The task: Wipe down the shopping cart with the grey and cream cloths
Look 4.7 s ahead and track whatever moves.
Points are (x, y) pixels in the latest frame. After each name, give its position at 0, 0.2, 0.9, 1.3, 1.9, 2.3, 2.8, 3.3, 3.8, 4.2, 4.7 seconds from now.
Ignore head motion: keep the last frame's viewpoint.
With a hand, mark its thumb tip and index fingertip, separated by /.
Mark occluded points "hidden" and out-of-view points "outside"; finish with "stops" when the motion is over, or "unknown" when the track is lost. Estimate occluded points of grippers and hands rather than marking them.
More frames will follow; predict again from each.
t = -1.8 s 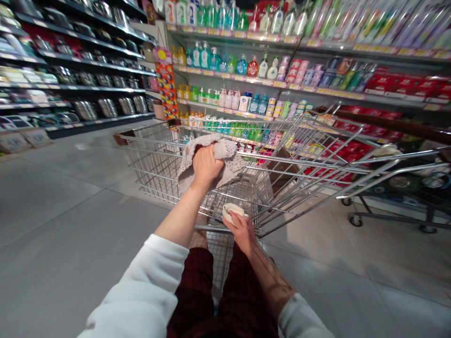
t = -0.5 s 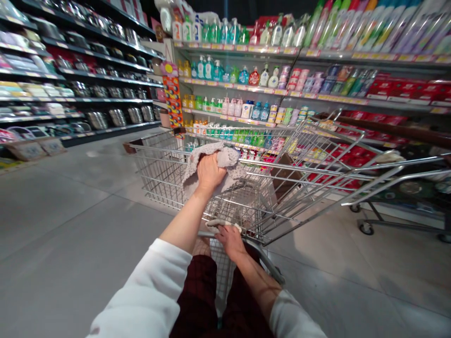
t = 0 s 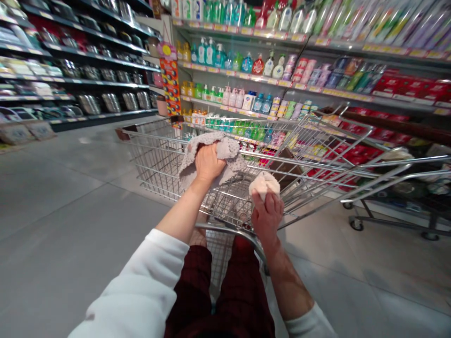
grey knitted cloth: (215, 157) (214, 156) (214, 156) (214, 156) (214, 154) (212, 154) (213, 154) (213, 153) (212, 154) (206, 156) (206, 157)
cream cloth: (264, 187) (249, 205) (246, 213) (258, 216) (245, 223) (234, 237) (243, 255) (286, 210) (252, 231) (332, 194) (271, 216)
right hand: (254, 205)/(247, 194) (244, 214)/(239, 207) (247, 228)/(239, 221) (254, 229)/(248, 221) (246, 236)/(239, 228) (236, 248)/(226, 244) (248, 253)/(244, 238) (277, 221)/(279, 208) (256, 239)/(250, 227) (313, 204)/(322, 191) (270, 229)/(264, 214)

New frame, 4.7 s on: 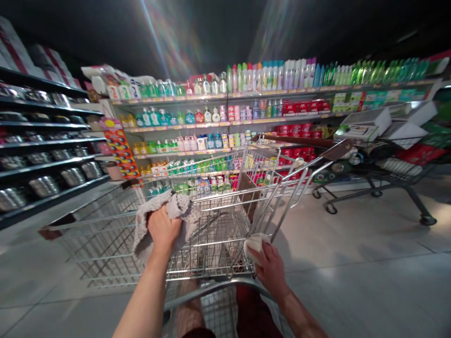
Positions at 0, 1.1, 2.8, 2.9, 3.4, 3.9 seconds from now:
grey knitted cloth: (168, 216) (168, 217) (240, 224) (235, 238) (220, 206) (217, 241)
cream cloth: (255, 246) (282, 215) (280, 169) stops
left hand: (175, 210)/(174, 214) (174, 210)/(173, 213) (245, 229)/(246, 215) (240, 243)/(243, 227) (238, 212)/(237, 191) (228, 252)/(232, 228)
right hand: (260, 261)/(248, 248) (279, 228)/(280, 211) (276, 163)/(282, 155) stops

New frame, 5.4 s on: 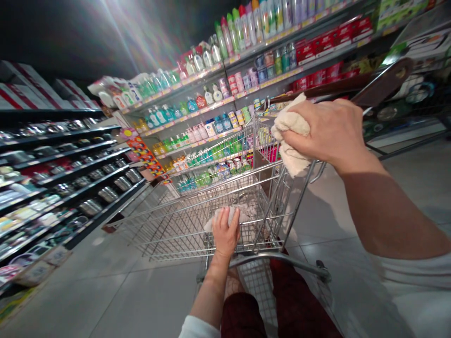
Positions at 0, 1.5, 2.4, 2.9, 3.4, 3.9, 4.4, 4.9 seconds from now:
grey knitted cloth: (227, 217) (191, 194) (161, 201) (192, 236) (204, 253) (180, 211) (214, 250) (202, 211)
left hand: (234, 222)/(237, 211) (196, 197)/(187, 184) (173, 211)/(159, 201) (194, 237)/(187, 231) (207, 253)/(196, 246) (189, 219)/(177, 209) (218, 258)/(213, 250) (206, 214)/(192, 204)

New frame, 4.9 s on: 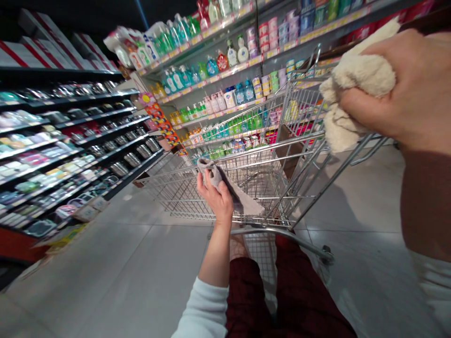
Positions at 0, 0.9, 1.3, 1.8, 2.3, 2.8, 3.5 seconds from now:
grey knitted cloth: (218, 182) (237, 234) (225, 187) (236, 196) (239, 220) (253, 187) (253, 204)
left hand: (222, 186)/(209, 174) (234, 237)/(232, 227) (234, 193)/(215, 180) (243, 206)/(246, 196) (246, 230)/(250, 221) (261, 200)/(258, 188) (262, 217)/(268, 210)

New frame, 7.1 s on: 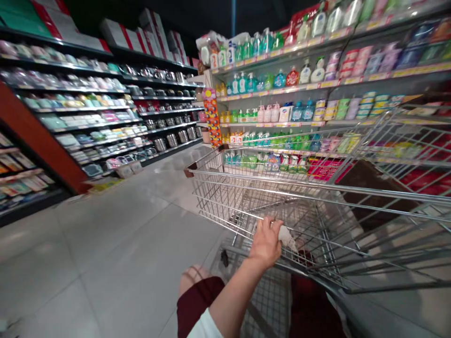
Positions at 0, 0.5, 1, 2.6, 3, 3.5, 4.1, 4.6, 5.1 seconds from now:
grey knitted cloth: (282, 235) (281, 240) (288, 245) (289, 220) (274, 200) (262, 207) (248, 211) (236, 179) (231, 195)
cream cloth: hidden hidden (426, 195) hidden (383, 189) (385, 191) stops
left hand: (277, 243)/(282, 223) (299, 255)/(306, 232) (311, 260)/(321, 237) (290, 233)/(299, 221) (281, 211)/(278, 194) (265, 220)/(266, 208) (257, 220)/(253, 210) (246, 192)/(239, 178) (238, 204)/(233, 194)

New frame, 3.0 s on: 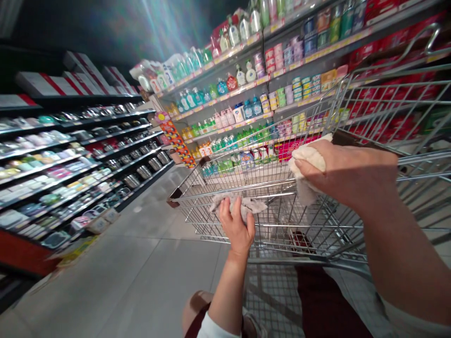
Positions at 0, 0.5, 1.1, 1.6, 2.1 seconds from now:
grey knitted cloth: (237, 206) (232, 215) (226, 222) (199, 198) (202, 213)
left hand: (248, 213)/(238, 199) (239, 226)/(235, 215) (237, 227)/(231, 219) (213, 207)/(202, 196) (212, 220)/(205, 212)
right hand: (303, 159)/(320, 156) (302, 159)/(318, 151) (303, 158)/(319, 149) stops

